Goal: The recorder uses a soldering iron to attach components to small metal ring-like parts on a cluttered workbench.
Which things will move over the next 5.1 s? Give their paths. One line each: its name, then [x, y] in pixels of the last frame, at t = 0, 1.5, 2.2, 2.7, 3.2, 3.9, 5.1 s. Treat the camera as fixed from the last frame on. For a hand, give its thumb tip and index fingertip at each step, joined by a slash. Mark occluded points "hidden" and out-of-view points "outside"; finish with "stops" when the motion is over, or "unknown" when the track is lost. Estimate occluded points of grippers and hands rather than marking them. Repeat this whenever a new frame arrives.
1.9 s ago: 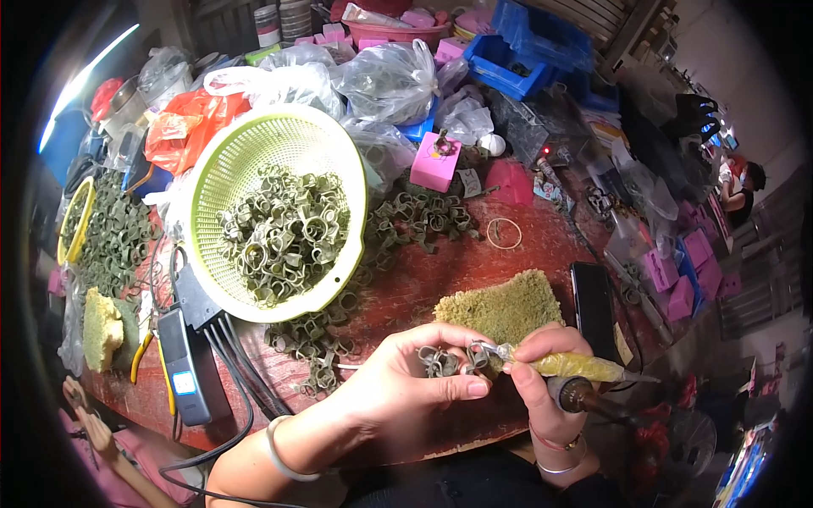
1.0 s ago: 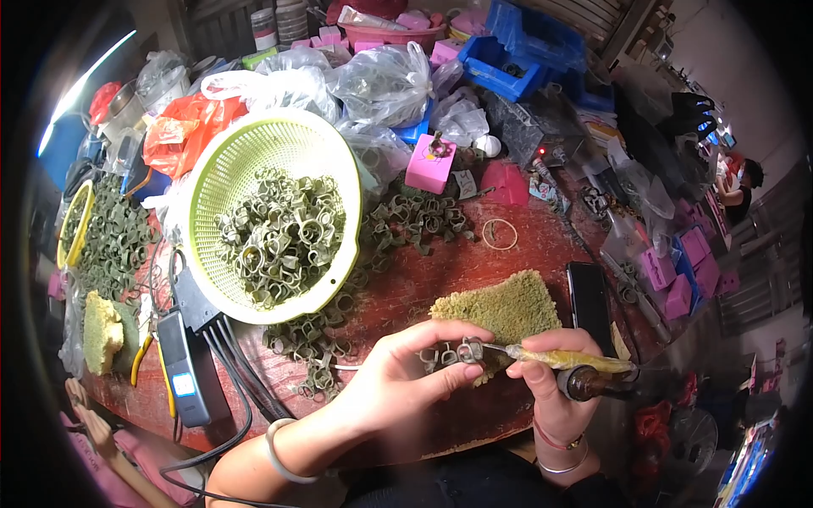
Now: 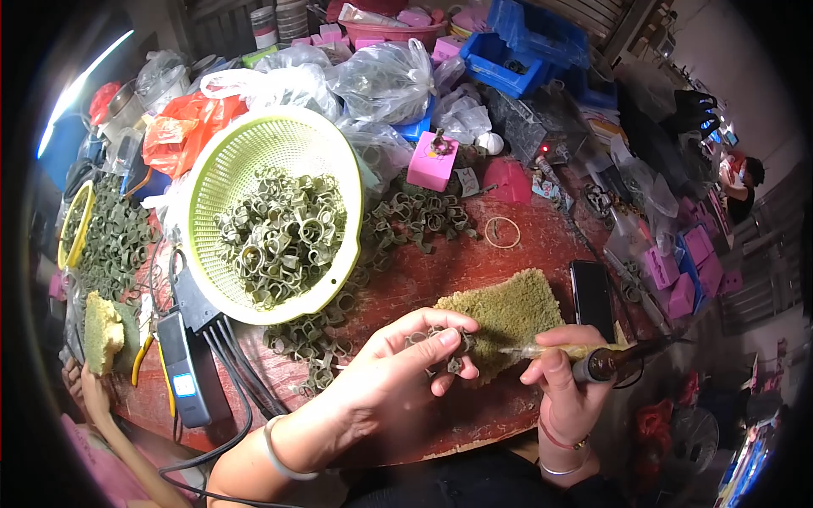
soldering iron: [602, 364] [526, 361] [526, 361] [527, 362] [526, 363] [551, 350] [525, 360]
small bunch of gray-green rings: [445, 345] [444, 333] [443, 333] [441, 333] [443, 334] [445, 335] [433, 329]
left hand: [458, 339]/[470, 324] [442, 332]/[459, 317] unknown
right hand: [544, 354]/[543, 341] [525, 374]/[543, 348] [520, 372]/[542, 347] [521, 373]/[545, 347] [520, 375]/[543, 347] [547, 364]/[569, 346] [525, 373]/[544, 349]

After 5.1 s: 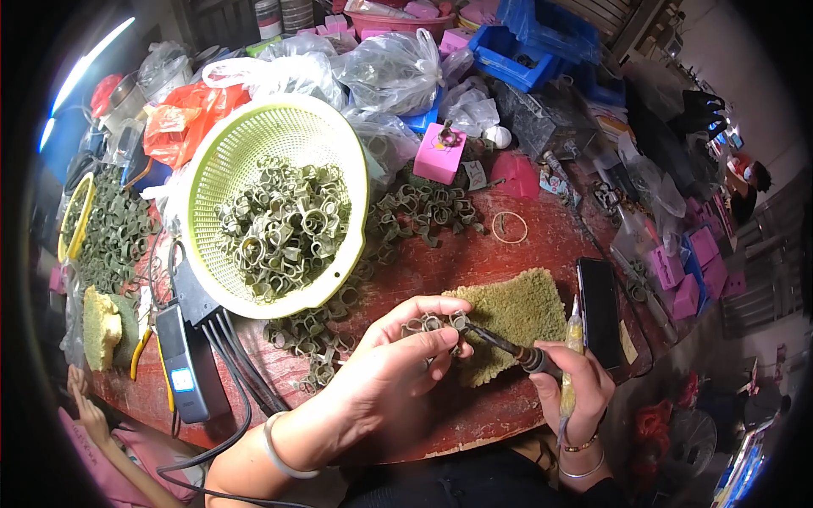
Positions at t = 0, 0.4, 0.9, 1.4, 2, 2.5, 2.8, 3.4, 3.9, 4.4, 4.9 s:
soldering iron: [531, 358] [530, 358] [557, 348] [561, 345] [602, 359] [596, 365] [588, 402] [605, 374] [566, 352] [539, 360] [533, 361]
yellow-wrapped carving tool: [572, 356] [571, 355] [595, 357] [596, 355] [563, 346] [555, 349] [565, 374] [578, 352] [603, 363] [578, 357] [574, 356]
small bunch of gray-green rings: [438, 325] [438, 324] [441, 323] [447, 326] [464, 352] [462, 350] [458, 345] [448, 336] [447, 324] stops
left hand: [454, 337]/[461, 306] [453, 337]/[461, 307] [454, 337]/[460, 304] [459, 344]/[467, 305] [480, 370]/[493, 329] [475, 369]/[488, 327] [476, 361]/[483, 325] [468, 354]/[473, 310] [457, 344]/[466, 303] [449, 336]/[468, 312] [448, 332]/[467, 314]
right hand: [531, 371]/[550, 347] [526, 371]/[551, 348] [553, 365]/[577, 345] [551, 361]/[578, 340] [536, 350]/[537, 333] [528, 356]/[538, 333] [512, 373]/[525, 348] [550, 357]/[556, 342] [565, 366]/[587, 350] [534, 373]/[557, 349] [531, 374]/[553, 350]

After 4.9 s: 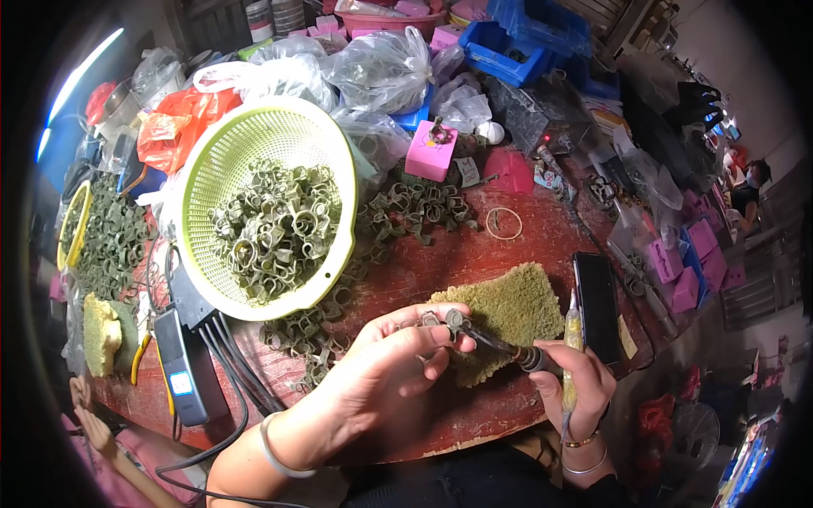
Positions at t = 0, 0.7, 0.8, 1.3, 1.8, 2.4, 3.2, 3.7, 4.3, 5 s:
soldering iron: [530, 358] [528, 358] [532, 358] [556, 358] [536, 359] [535, 358] [551, 355] [543, 355] [538, 352] [532, 355]
yellow-wrapped carving tool: [572, 353] [571, 353] [572, 353] [593, 354] [576, 355] [575, 355] [586, 355] [583, 353] [578, 351] [574, 351]
right hand: [528, 372]/[550, 347] [525, 370]/[550, 347] [525, 371]/[549, 347] [549, 370]/[570, 349] [532, 371]/[556, 351] [532, 370]/[555, 350] [544, 368]/[565, 346] [541, 368]/[562, 345] [538, 363]/[557, 343] [530, 368]/[554, 347]

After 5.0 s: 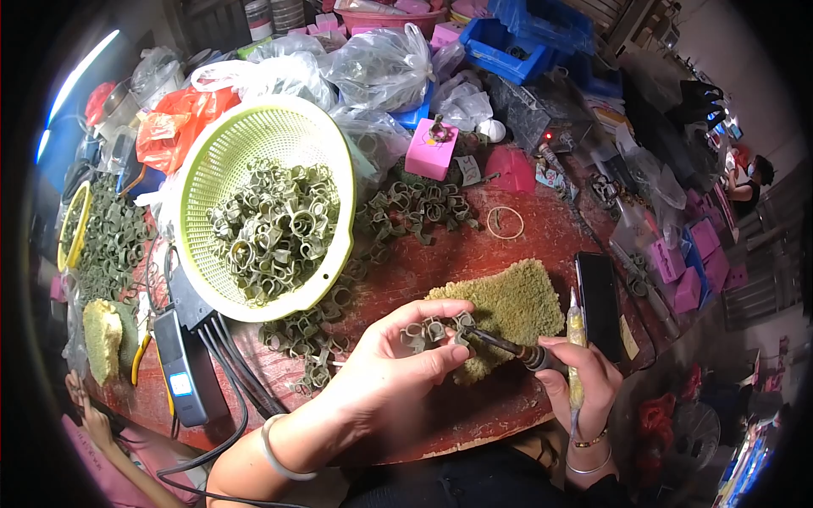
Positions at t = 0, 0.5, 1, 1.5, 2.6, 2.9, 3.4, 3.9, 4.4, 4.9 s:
soldering iron: [533, 357] [534, 357] [561, 344] [562, 353] [534, 357] [546, 351] [566, 341] [560, 341] [545, 356] [541, 358]
yellow-wrapped carving tool: [575, 353] [578, 353] [598, 351] [598, 354] [575, 354] [585, 353] [601, 351] [596, 355] [581, 358] [578, 353]
small bunch of gray-green rings: [440, 331] [440, 332] [441, 332] [447, 323] [450, 320] [450, 317] [439, 326] [448, 346] [448, 343] [443, 341]
left hand: [463, 359]/[464, 307] [464, 355]/[464, 310] [467, 362]/[465, 305] [448, 340]/[466, 308] [442, 328]/[466, 312] [446, 325]/[467, 311] [451, 347]/[463, 305] [454, 357]/[456, 336] [468, 363]/[467, 333] [462, 359]/[464, 327]
right hand: [531, 370]/[556, 348] [533, 369]/[556, 349] [556, 358]/[579, 341] [554, 364]/[578, 347] [530, 372]/[554, 350] unknown

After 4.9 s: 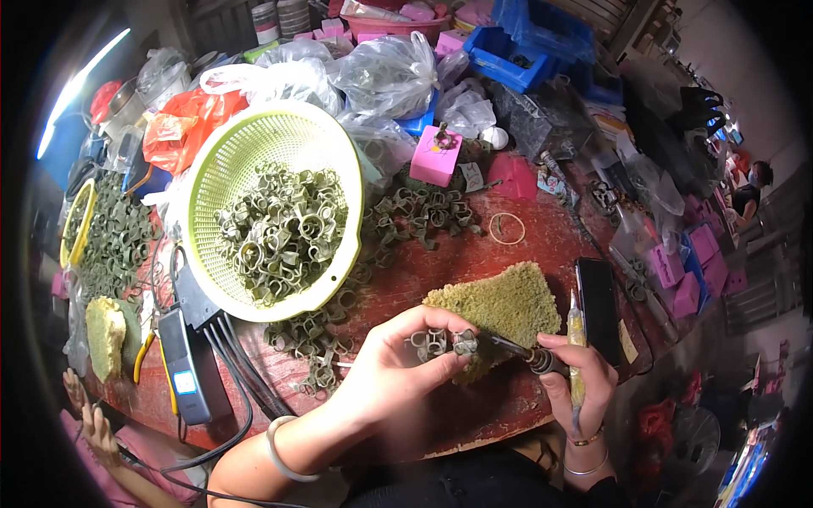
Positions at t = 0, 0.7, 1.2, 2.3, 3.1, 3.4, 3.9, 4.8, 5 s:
soldering iron: [540, 361] [536, 362] [535, 361] [561, 329] [528, 348] [550, 344] [544, 351] stops
yellow-wrapped carving tool: [577, 356] [575, 357] [572, 354] [591, 345] [566, 360] [586, 359] [581, 363] stops
light green plastic basket of rings: [273, 210] [273, 210] [273, 210] [273, 210] [273, 210] [273, 210] [274, 208] [259, 181] [261, 184]
pile of gray-green rings: [423, 212] [423, 212] [423, 212] hidden [395, 272] [404, 310] [409, 294] stops
left hand: [463, 360]/[465, 330] [463, 360]/[467, 331] [457, 358]/[462, 329] [474, 235]/[463, 198] [448, 261]/[433, 216] [443, 332]/[432, 277] [367, 357]/[317, 285] [356, 293]/[310, 252] [369, 269]/[332, 220]
right hand: [534, 373]/[555, 351] [530, 374]/[553, 355] [529, 370]/[550, 353] [568, 344]/[574, 339] [529, 367]/[546, 350] [549, 363]/[567, 345] [544, 367]/[562, 348] [536, 371]/[561, 346] [537, 369]/[561, 346]

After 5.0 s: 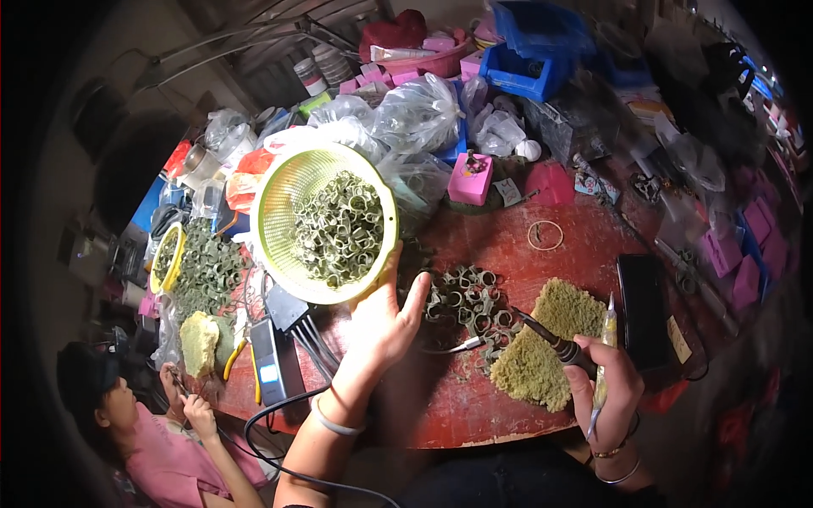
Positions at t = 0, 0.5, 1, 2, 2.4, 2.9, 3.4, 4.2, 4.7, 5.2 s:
soldering iron: [567, 351] [565, 353] [566, 354] [563, 358] [579, 342] [586, 347] [604, 366] [606, 378] [615, 376] [593, 404]
yellow-wrapped carving tool: [605, 361] [605, 361] [605, 361] [602, 363] [611, 358] [614, 364] [639, 382] [610, 330] [576, 354] [578, 378]
single gray-green ring: hidden hidden hidden hidden hidden hidden [468, 317] [484, 340] [498, 353] [500, 363]
left hand: [422, 281]/[390, 244] [430, 269]/[401, 241] [414, 311]/[399, 277] [450, 347]/[427, 297] [471, 328]/[475, 302] [470, 331]/[471, 314] [474, 331]/[460, 326] [488, 357]/[480, 329] [496, 367]/[501, 334] [490, 364]/[499, 337]
right hand: [567, 366]/[588, 343] [567, 368]/[587, 347] [565, 370]/[588, 344] [562, 374]/[583, 349] [574, 360]/[593, 345] [579, 364]/[597, 350] [604, 385]/[626, 372] [580, 383]/[599, 333] [553, 359]/[566, 341] [534, 392]/[545, 370]

